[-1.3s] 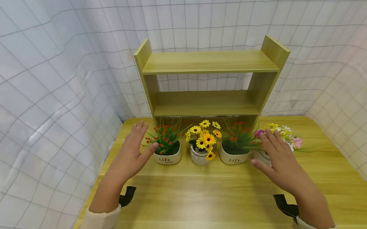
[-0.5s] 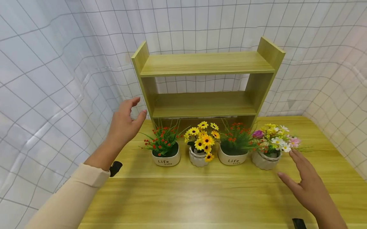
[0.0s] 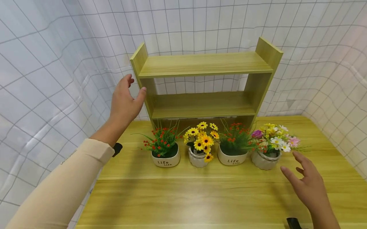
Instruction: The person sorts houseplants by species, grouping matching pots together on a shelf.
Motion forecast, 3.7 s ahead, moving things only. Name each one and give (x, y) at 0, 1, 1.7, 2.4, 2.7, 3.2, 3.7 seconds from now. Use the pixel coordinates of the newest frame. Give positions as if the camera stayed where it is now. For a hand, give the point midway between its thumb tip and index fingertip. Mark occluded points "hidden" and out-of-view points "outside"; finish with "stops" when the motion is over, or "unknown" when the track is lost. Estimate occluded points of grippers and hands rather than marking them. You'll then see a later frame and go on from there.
left hand: (133, 81) (136, 64) (139, 73) (140, 79) stops
right hand: (281, 157) (281, 158) (277, 156) (271, 155) (267, 152) (264, 152) (268, 152)

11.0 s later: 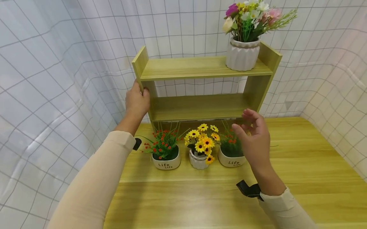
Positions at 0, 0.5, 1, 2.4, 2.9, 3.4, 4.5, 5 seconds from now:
right hand: (232, 117) (225, 141) (215, 154) (196, 152) (191, 147) (191, 146) (191, 147) (195, 146)

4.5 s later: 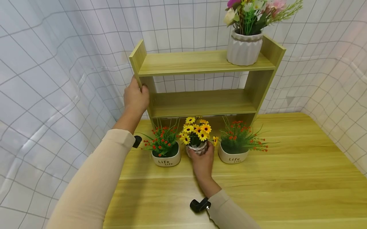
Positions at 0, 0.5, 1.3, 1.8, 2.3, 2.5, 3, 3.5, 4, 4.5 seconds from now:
white ribbed pot of sunflowers: (196, 140) (199, 139) (205, 124) (211, 98) (206, 63) (200, 50) (181, 37) (176, 35) (170, 33) (167, 32)
right hand: (191, 144) (195, 143) (201, 133) (207, 108) (202, 76) (195, 63) (179, 50) (172, 44) (166, 42) (163, 41)

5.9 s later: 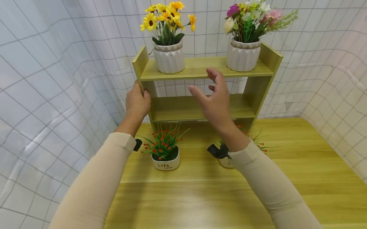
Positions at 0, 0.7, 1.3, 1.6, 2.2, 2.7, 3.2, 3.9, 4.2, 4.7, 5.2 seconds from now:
oval Life pot of red flowers: (232, 153) (232, 153) (232, 153) (232, 153) (232, 153) (232, 153) (234, 149) (234, 142) (235, 142) (231, 145) (234, 146)
right hand: (192, 78) (212, 119) (216, 146) (219, 152) (229, 160) (235, 159) (234, 156) (228, 146) (229, 147) (227, 149) (230, 149)

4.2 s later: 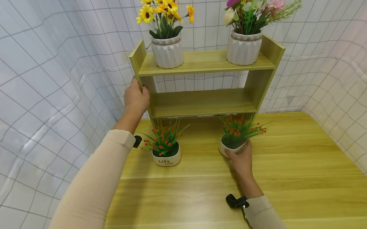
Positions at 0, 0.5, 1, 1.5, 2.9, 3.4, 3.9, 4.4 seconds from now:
oval Life pot of red flowers: (235, 139) (233, 142) (234, 142) (236, 142) (240, 114) (236, 102) (233, 94) (232, 92)
right hand: (230, 143) (227, 145) (231, 145) (232, 146) (238, 118) (233, 106) (230, 98) (229, 94)

